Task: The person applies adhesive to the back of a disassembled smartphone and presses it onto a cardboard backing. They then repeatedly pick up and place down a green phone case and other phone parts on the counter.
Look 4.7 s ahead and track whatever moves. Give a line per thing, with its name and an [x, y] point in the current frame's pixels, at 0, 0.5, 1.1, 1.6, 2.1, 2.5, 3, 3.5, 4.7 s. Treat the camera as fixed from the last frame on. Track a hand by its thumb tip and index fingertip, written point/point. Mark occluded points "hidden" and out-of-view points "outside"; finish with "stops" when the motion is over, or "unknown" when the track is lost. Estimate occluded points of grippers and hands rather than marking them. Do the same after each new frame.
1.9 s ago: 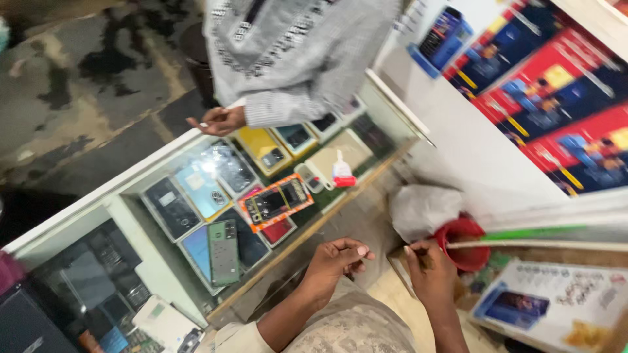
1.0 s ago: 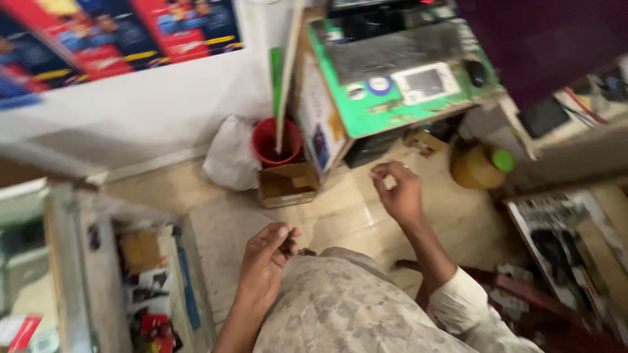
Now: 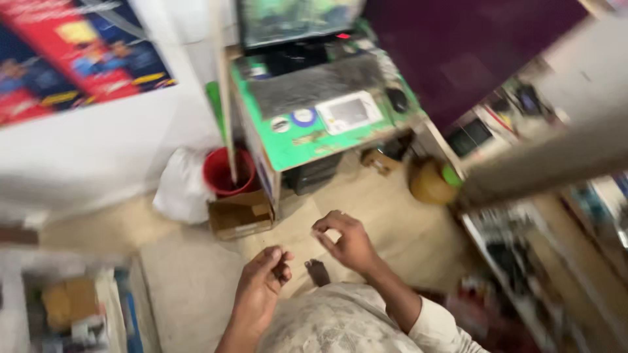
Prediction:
left hand: [274, 253]/[282, 252] [244, 306]/[251, 305] outside outside outside outside outside outside outside
right hand: [318, 233]/[320, 229] [256, 262]/[252, 257] outside outside outside outside outside outside outside

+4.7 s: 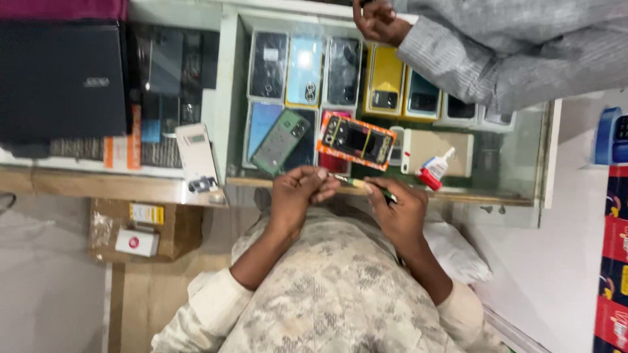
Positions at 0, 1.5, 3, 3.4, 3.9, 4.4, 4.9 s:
green-handled screwdriver: [365, 185] [400, 129] [362, 113] stops
left hand: [320, 172]/[325, 174] [337, 161]/[334, 151] [354, 156]/[348, 121] [353, 157]/[348, 122] [353, 156]/[347, 121] [352, 156]/[345, 122] [345, 149]/[329, 101]
right hand: [369, 185]/[369, 178] [382, 129]/[391, 113] [353, 118]/[357, 103] [353, 120]/[356, 104] [352, 119]/[356, 104] [351, 119]/[355, 103] [355, 122]/[354, 106]

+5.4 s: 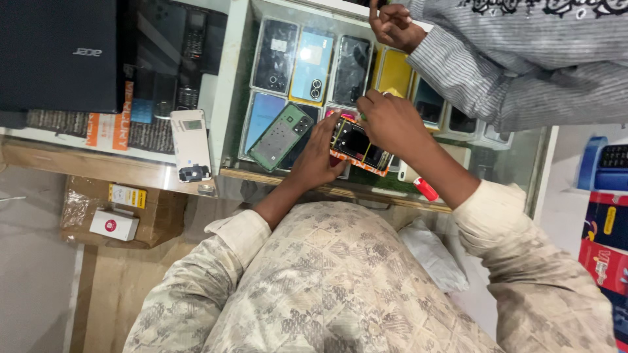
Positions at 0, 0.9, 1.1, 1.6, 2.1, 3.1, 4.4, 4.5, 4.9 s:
green-handled screwdriver: hidden hidden hidden hidden hidden [372, 121] [376, 177] [378, 176] [399, 177]
left hand: [345, 162]/[337, 112] [286, 116]/[284, 112] [279, 115]/[278, 113] [282, 117]/[279, 117] [282, 118]/[275, 119] [315, 141]/[315, 139] [335, 161]/[335, 156] [336, 162]/[337, 157] [353, 160]/[353, 151]
right hand: [363, 122]/[368, 113] [358, 119]/[370, 110] [360, 121]/[374, 112] [356, 119]/[366, 114] [360, 120]/[369, 113] [361, 125]/[370, 120] [370, 177]/[376, 169] [372, 179]/[378, 169] [394, 176]/[399, 170]

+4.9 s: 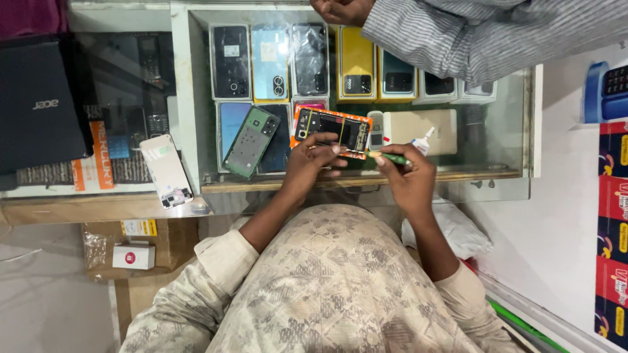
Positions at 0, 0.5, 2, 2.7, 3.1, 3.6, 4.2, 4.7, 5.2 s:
green-handled screwdriver: [385, 157] [398, 134] [379, 130] hidden hidden hidden hidden hidden hidden
left hand: [335, 150]/[334, 140] [356, 162]/[363, 125] [359, 167]/[370, 129] [291, 142]/[287, 120] [245, 150]/[243, 139] [239, 164]/[235, 156] [242, 142]/[238, 137] [245, 140]/[243, 140] [246, 134]/[241, 136]
right hand: [380, 158]/[383, 150] [389, 134]/[395, 129] [374, 134]/[379, 128] [371, 130]/[387, 125] [377, 132]/[389, 123] [379, 130]/[392, 122] [379, 128]/[390, 116] stops

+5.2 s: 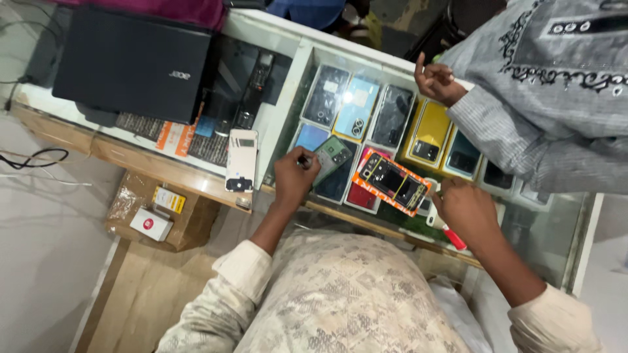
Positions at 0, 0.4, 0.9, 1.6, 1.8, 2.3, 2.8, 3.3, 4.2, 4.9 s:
green-handled screwdriver: hidden hidden hidden [411, 210] [408, 212] [404, 207] [412, 184] [388, 165] hidden hidden
left hand: [316, 159]/[312, 158] [330, 169]/[326, 166] [353, 181]/[350, 177] [368, 194]/[367, 190] [368, 194]/[365, 192] [366, 196]/[366, 193] [365, 202]/[363, 176] [374, 206]/[378, 165] [373, 205]/[376, 167] [318, 163]/[317, 160]
right hand: [434, 198]/[446, 191] [433, 198]/[444, 194] [436, 197]/[446, 194] [406, 211]/[412, 203] [404, 211]/[409, 205] [400, 209]/[404, 200] [405, 186]/[410, 177] [386, 171]/[392, 165] stops

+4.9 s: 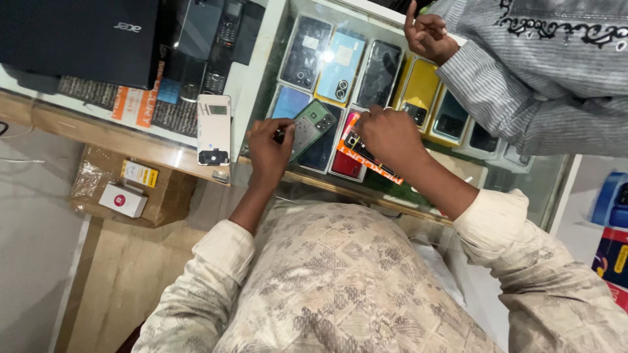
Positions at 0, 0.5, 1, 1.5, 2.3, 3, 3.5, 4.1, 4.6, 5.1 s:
green-handled screwdriver: hidden hidden hidden hidden [374, 136] [385, 186] [396, 164] [377, 147] [373, 148] hidden
left hand: [294, 126]/[293, 124] [296, 126]/[295, 124] [299, 121]/[296, 121] [309, 135]/[305, 128] [329, 146]/[327, 141] [343, 175]/[341, 171] [351, 183]/[355, 150] [356, 183]/[366, 148] [355, 183]/[364, 147] [382, 221]/[398, 207]
right hand: [363, 132]/[371, 128] [362, 129]/[371, 126] [361, 129]/[363, 122] [366, 129]/[368, 124] [367, 143]/[371, 134] [381, 186]/[383, 179] [385, 165]/[391, 161] [371, 152]/[380, 146] [369, 152]/[375, 147] [372, 159]/[373, 150]

